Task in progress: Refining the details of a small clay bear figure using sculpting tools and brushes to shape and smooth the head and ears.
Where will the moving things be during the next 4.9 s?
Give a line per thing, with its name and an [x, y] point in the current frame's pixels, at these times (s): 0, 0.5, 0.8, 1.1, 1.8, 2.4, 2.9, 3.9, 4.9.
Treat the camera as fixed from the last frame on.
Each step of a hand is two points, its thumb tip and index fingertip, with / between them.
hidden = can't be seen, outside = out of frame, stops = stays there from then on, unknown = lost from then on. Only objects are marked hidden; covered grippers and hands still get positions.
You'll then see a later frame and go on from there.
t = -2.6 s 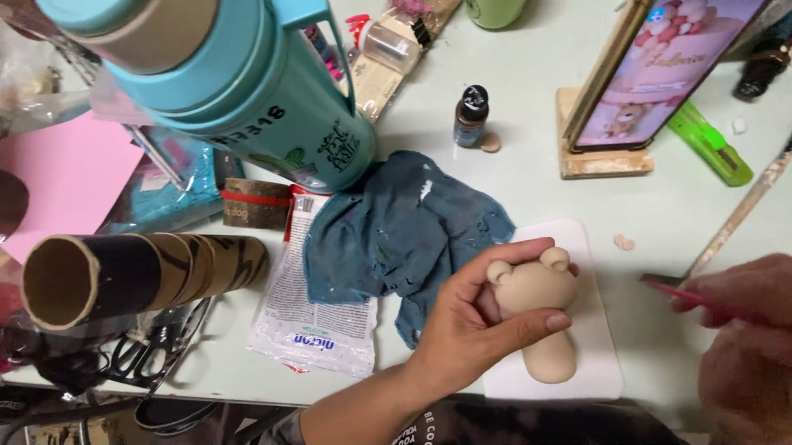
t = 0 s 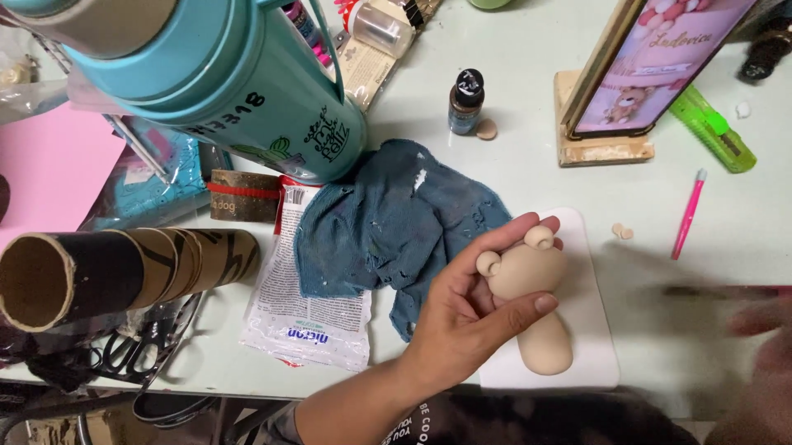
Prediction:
beige clay bear head: [525, 271] [528, 275] [530, 275] [532, 278] [539, 285] [541, 291] [537, 285] [551, 297] [559, 305]
paintbrush with orange bristles: hidden [673, 344] [662, 361] [664, 362] [664, 363] [692, 375] [697, 385] [687, 388] [766, 377]
left hand: [545, 306]/[534, 219] [550, 311]/[538, 226] [552, 309]/[536, 229] [554, 311]/[538, 231] [562, 322]/[542, 239] [564, 329]/[552, 242] [561, 327]/[550, 237] [574, 330]/[564, 249] [578, 347]/[583, 264]
right hand: [736, 328]/[754, 346] [685, 376]/[710, 405] [681, 378]/[723, 418] [667, 387]/[695, 400] [702, 428]/[694, 403] [729, 410]/[726, 424] [710, 393]/[724, 425] [691, 391]/[740, 438] outside

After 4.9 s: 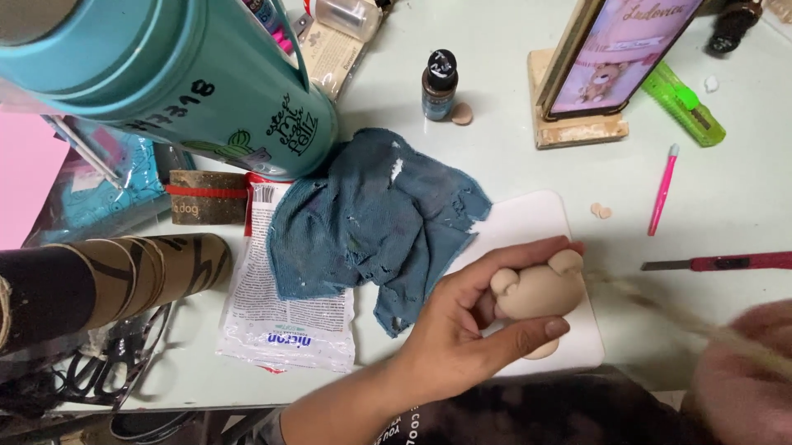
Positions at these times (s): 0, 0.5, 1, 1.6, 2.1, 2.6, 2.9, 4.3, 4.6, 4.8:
paintbrush with orange bristles: [736, 342] [627, 195] [635, 205] [661, 208] [660, 202] [685, 330] [651, 346] [716, 340] [698, 262] [679, 185]
left hand: [561, 333]/[561, 247] [559, 332]/[544, 235] [560, 345]/[537, 273] [556, 344]/[531, 274] [555, 342]/[543, 243] [543, 326]/[527, 230] [546, 327]/[529, 237] [540, 327]/[534, 259] [538, 331]/[515, 246] [547, 344]/[522, 268]
right hand: outside [590, 275]/[574, 235] [578, 272]/[576, 271] [584, 278]/[586, 275] [632, 254]/[594, 247] [703, 353]/[697, 354] [645, 370]/[707, 386] [766, 338]/[765, 332] unknown

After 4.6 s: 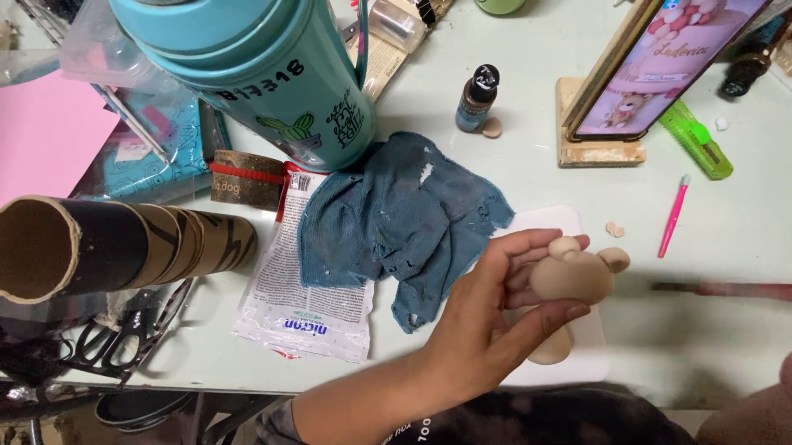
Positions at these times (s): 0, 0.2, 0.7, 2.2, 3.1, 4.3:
beige clay bear head: [573, 276] [578, 284] [576, 286] [577, 277] [574, 365] [579, 320]
paintbrush with orange bristles: [708, 281] [699, 201] [622, 230] [711, 208] [777, 283] [654, 221]
left hand: [574, 313]/[556, 235] [583, 325]/[561, 256] [580, 327]/[547, 263] [580, 316]/[561, 235] [600, 406]/[550, 321] [608, 354]/[590, 276]

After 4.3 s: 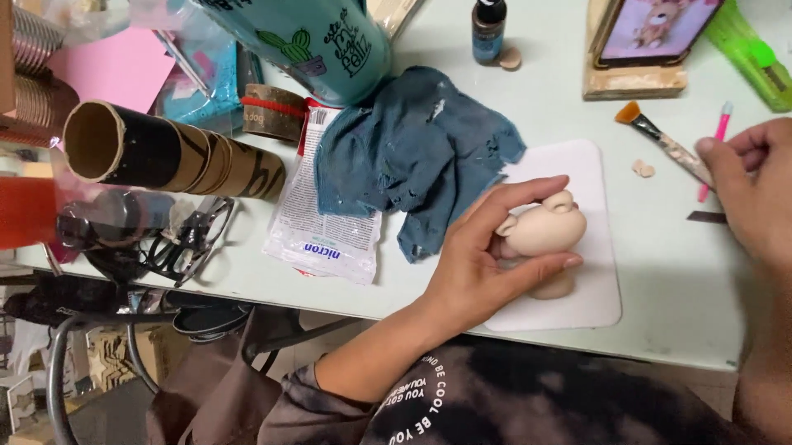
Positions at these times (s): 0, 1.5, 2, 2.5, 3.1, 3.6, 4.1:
beige clay bear head: [544, 229] [579, 201] [585, 200] stops
paintbrush with orange bristles: [691, 161] [692, 180] stops
dark red craft knife: [712, 218] [718, 244] [710, 233] [714, 221] [711, 222] [725, 218] [707, 233]
left hand: [571, 264]/[558, 184] [609, 238]/[604, 157] [622, 237]/[614, 154] stops
right hand: [704, 142]/[728, 153] [743, 222]/[726, 238] [730, 258]/[739, 215] [743, 250]/[736, 205] [745, 241]/[730, 208] [750, 243]/[741, 204] [740, 254]/[731, 221]

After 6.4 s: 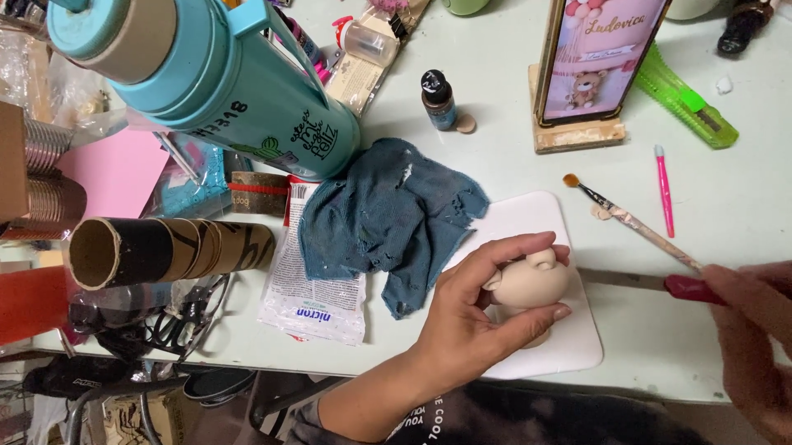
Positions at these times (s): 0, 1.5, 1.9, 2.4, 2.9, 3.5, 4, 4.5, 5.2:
beige clay bear head: [530, 281] [545, 307] [548, 310] [546, 309] [560, 297] [560, 293] [560, 301] [555, 294] [547, 279]
dark red craft knife: [691, 288] [618, 305] [620, 303] [681, 288] [747, 235] stops
left hand: [563, 316]/[550, 239] [577, 342]/[572, 263] [583, 347]/[576, 267] [577, 347]/[574, 274] [584, 335]/[577, 275] [569, 336]/[552, 270] [565, 346]/[552, 279] [571, 332]/[544, 276] [565, 317]/[532, 264]
right hand: [727, 300]/[703, 266] [632, 293]/[613, 296] [644, 297]/[617, 295] [700, 287]/[674, 280] [678, 252]/[683, 228] [620, 297]/[602, 268] [606, 296]/[601, 282] [594, 302]/[581, 272] [597, 287]/[572, 247]

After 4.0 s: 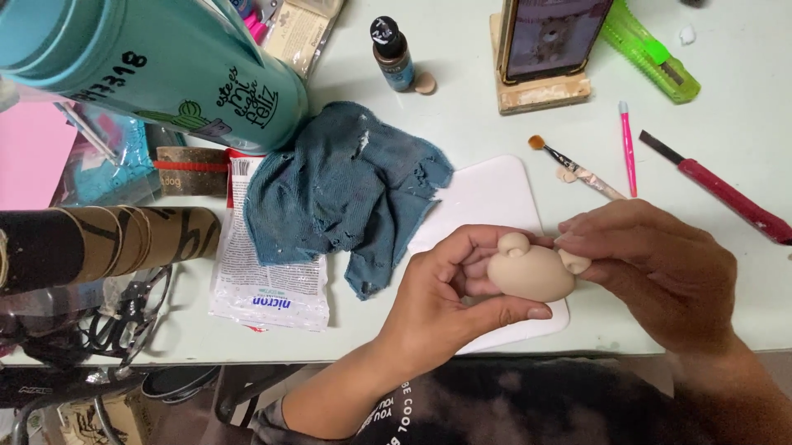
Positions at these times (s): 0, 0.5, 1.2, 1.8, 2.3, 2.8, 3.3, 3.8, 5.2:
beige clay bear head: [532, 271] [527, 264] [518, 248] [525, 247] [526, 252] [516, 243] [519, 252] [504, 238] [478, 249]
left hand: [540, 320]/[523, 248] [546, 304]/[516, 246] [539, 289]/[502, 234] [537, 297]/[504, 210] [535, 301]/[507, 213] [530, 294]/[490, 200] [521, 292]/[502, 230] [436, 217]/[507, 196] [449, 225]/[488, 211]
right hand: [578, 262]/[573, 247] [567, 269]/[552, 238] [569, 253]/[542, 212] [595, 234]/[565, 200] [577, 235]/[559, 220] [560, 316]/[566, 196] [533, 282]/[538, 206] [503, 300]/[554, 191] [574, 259]/[583, 205]

